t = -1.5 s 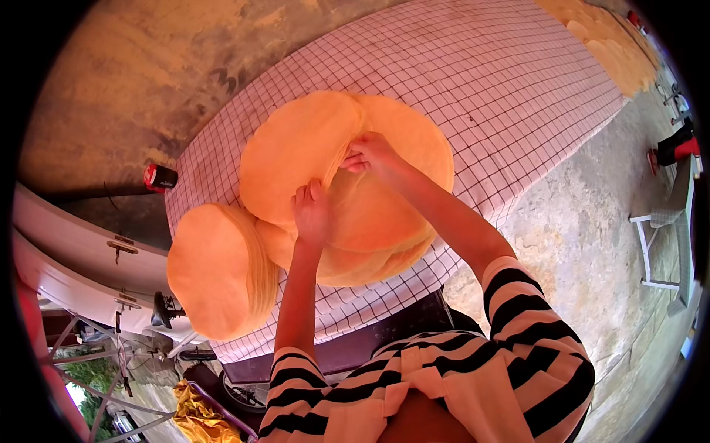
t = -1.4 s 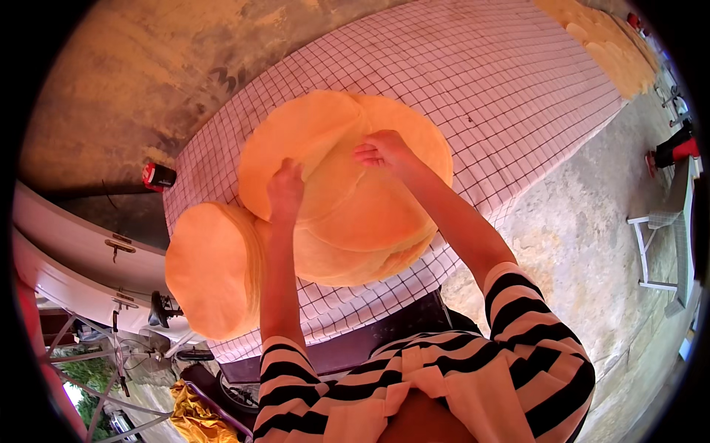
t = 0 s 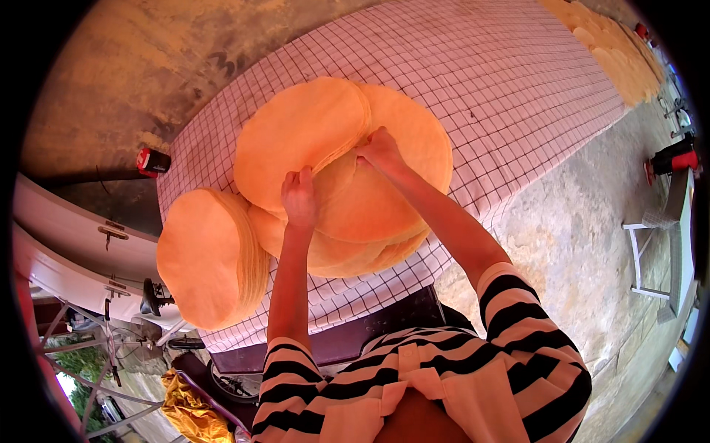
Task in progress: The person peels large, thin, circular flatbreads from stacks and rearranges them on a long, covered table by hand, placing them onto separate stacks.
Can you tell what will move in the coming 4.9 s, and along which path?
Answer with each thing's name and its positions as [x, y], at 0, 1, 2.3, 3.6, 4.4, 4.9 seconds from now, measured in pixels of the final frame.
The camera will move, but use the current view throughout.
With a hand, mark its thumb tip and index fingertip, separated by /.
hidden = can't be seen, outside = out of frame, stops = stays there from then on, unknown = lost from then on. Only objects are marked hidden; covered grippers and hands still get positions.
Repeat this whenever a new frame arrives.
bunch of thin round flatbreads: [300, 138] [269, 106] [295, 129] [364, 208] [390, 211] [402, 208]
left hand: [309, 177]/[309, 170] [257, 128]/[261, 118] [286, 157]/[283, 150] [298, 258]/[302, 255] [309, 258]/[323, 255] [329, 236]/[325, 238]
right hand: [357, 151]/[371, 141] [376, 146]/[375, 151] [341, 140]/[340, 145] [437, 212]/[443, 212] [471, 192]/[471, 192] [482, 175]/[483, 161]

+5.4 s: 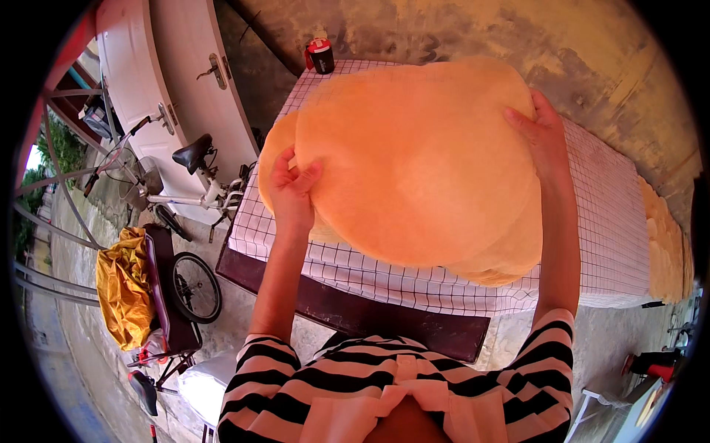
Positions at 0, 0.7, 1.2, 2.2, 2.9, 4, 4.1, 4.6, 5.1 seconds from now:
bunch of thin round flatbreads: [416, 161] [332, 164] [331, 163] [348, 163] [335, 164] stops
left hand: [316, 162]/[305, 143] [308, 213]/[295, 205] [284, 198]/[286, 202] [256, 185]/[249, 185] [272, 173]/[265, 163] [325, 226]/[317, 200] [323, 225]/[315, 200] [346, 235]/[347, 211] [399, 253]/[403, 239]
right hand: [508, 103]/[508, 89] [392, 120]/[397, 119] [387, 110]/[389, 105] [421, 118]/[422, 120] [400, 141]/[415, 129] [283, 151]/[282, 129] [285, 156]/[284, 135] [446, 184]/[440, 186] [527, 274]/[523, 270]

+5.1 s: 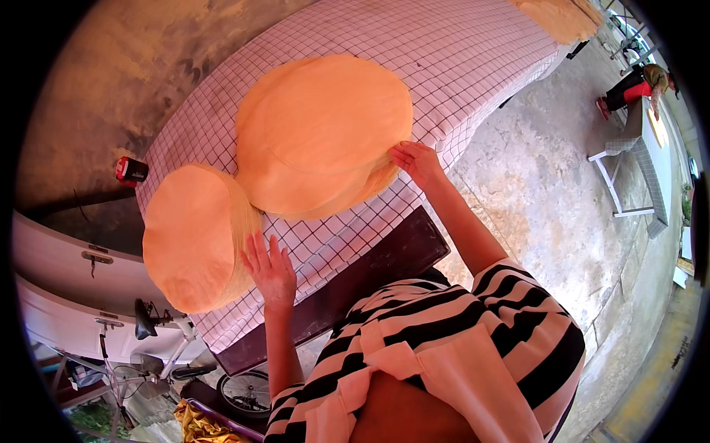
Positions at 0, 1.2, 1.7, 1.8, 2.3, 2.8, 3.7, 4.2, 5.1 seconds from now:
bunch of thin round flatbreads: [338, 124] [331, 107] [334, 102] [336, 111] [336, 110] [338, 84] [341, 104] [332, 87] [343, 110]
left hand: [282, 251]/[272, 240] [347, 123]/[341, 127] [346, 139]/[352, 133] [354, 151]/[357, 146] [375, 135]/[369, 130] [362, 114]/[366, 110] [371, 135]/[370, 127] [341, 124]/[345, 119] [364, 147]/[364, 140]
right hand: [405, 143]/[400, 143] [388, 122]/[386, 126] [395, 122]/[393, 122] [395, 120]/[393, 120] [385, 117]/[389, 119] [391, 117]/[391, 119] [393, 109]/[390, 113] [406, 118]/[402, 122] [387, 116]/[385, 121]

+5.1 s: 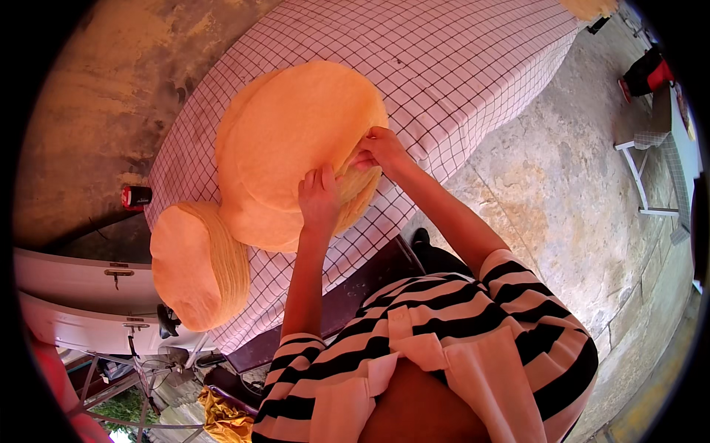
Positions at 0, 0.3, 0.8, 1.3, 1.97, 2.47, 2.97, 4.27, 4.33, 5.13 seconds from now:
bunch of thin round flatbreads: [311, 133] [291, 129] [307, 131] [308, 129] [283, 107] [308, 131] [297, 130] [312, 127] [310, 126] [263, 77]
left hand: [333, 177]/[330, 172] [291, 147]/[285, 142] [324, 177]/[328, 169] [337, 163]/[339, 153] [275, 136]/[277, 128] [317, 190]/[322, 178] [291, 158]/[288, 148] [327, 175]/[330, 164] [328, 175]/[330, 164] [233, 115]/[232, 105]
right hand: [357, 138]/[356, 142] [375, 123]/[370, 130] [384, 141]/[382, 143] [374, 138]/[375, 136] [382, 128]/[382, 131] [367, 149]/[368, 153] [373, 130]/[370, 134] [377, 143]/[384, 145] [375, 146]/[381, 149] [391, 130]/[386, 136]

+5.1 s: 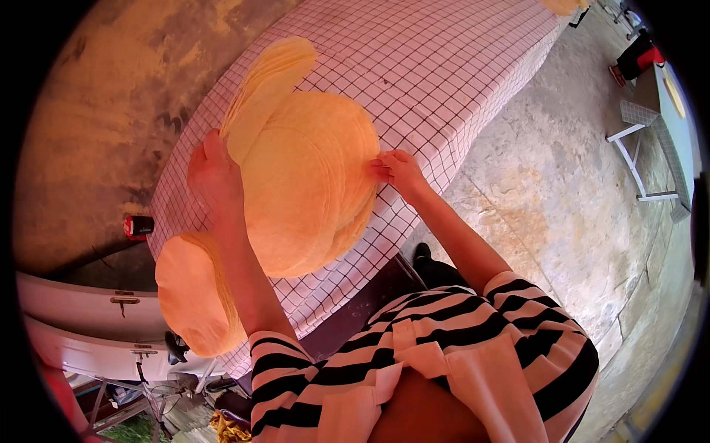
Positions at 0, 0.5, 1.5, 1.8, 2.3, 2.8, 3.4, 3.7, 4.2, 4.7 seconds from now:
bunch of thin round flatbreads: [253, 111] [290, 184] [313, 207] [318, 208] [311, 219] [170, 310] [196, 297] [195, 300] [199, 294] [189, 299]
left hand: [227, 150]/[226, 140] [289, 250]/[288, 239] [275, 268]/[278, 259] [268, 276]/[274, 265] [267, 257]/[257, 256] [148, 331]/[143, 326] [204, 342]/[202, 343] [207, 347]/[205, 346] [199, 337]/[194, 338] [246, 325]/[240, 320]
right hand: [382, 153]/[377, 159] [362, 158]/[358, 165] [359, 188]/[373, 185] [366, 185]/[377, 185] [382, 197]/[379, 186] [195, 231]/[191, 208] [202, 243]/[206, 225] [200, 243]/[201, 223] [194, 238]/[191, 215] [311, 224]/[311, 224]

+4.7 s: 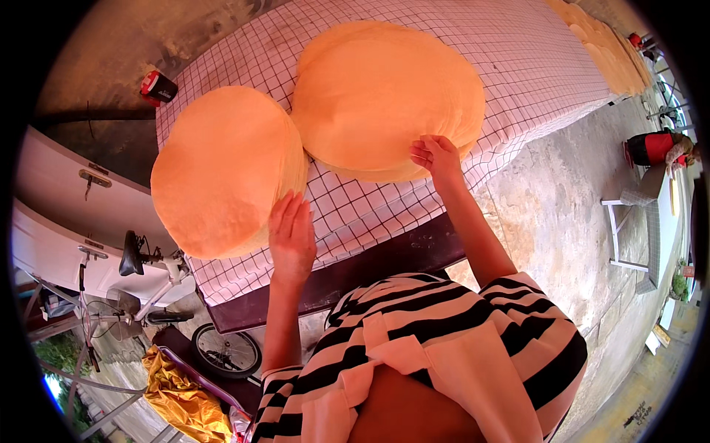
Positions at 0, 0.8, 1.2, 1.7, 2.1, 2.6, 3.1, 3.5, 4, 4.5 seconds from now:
bunch of thin round flatbreads: [372, 111] [378, 105] [366, 64] [379, 102] [379, 102] [383, 97] [339, 43] [375, 92] [380, 102] [372, 50]
left hand: [307, 214]/[304, 203] [383, 161]/[383, 139] [359, 87]/[368, 72] [365, 161]/[370, 146] [361, 156]/[365, 141] [366, 159]/[375, 140] [341, 35]/[347, 25] [366, 133]/[373, 123] [383, 151]/[388, 136] [358, 69]/[371, 58]
right hand: [423, 134]/[418, 136] [422, 153]/[418, 149] [432, 153]/[427, 151] [423, 147]/[421, 145] [405, 147]/[404, 147] [414, 136]/[412, 136] [442, 134]/[436, 134] [428, 149]/[425, 149] [407, 137]/[402, 138] [446, 136]/[439, 138]

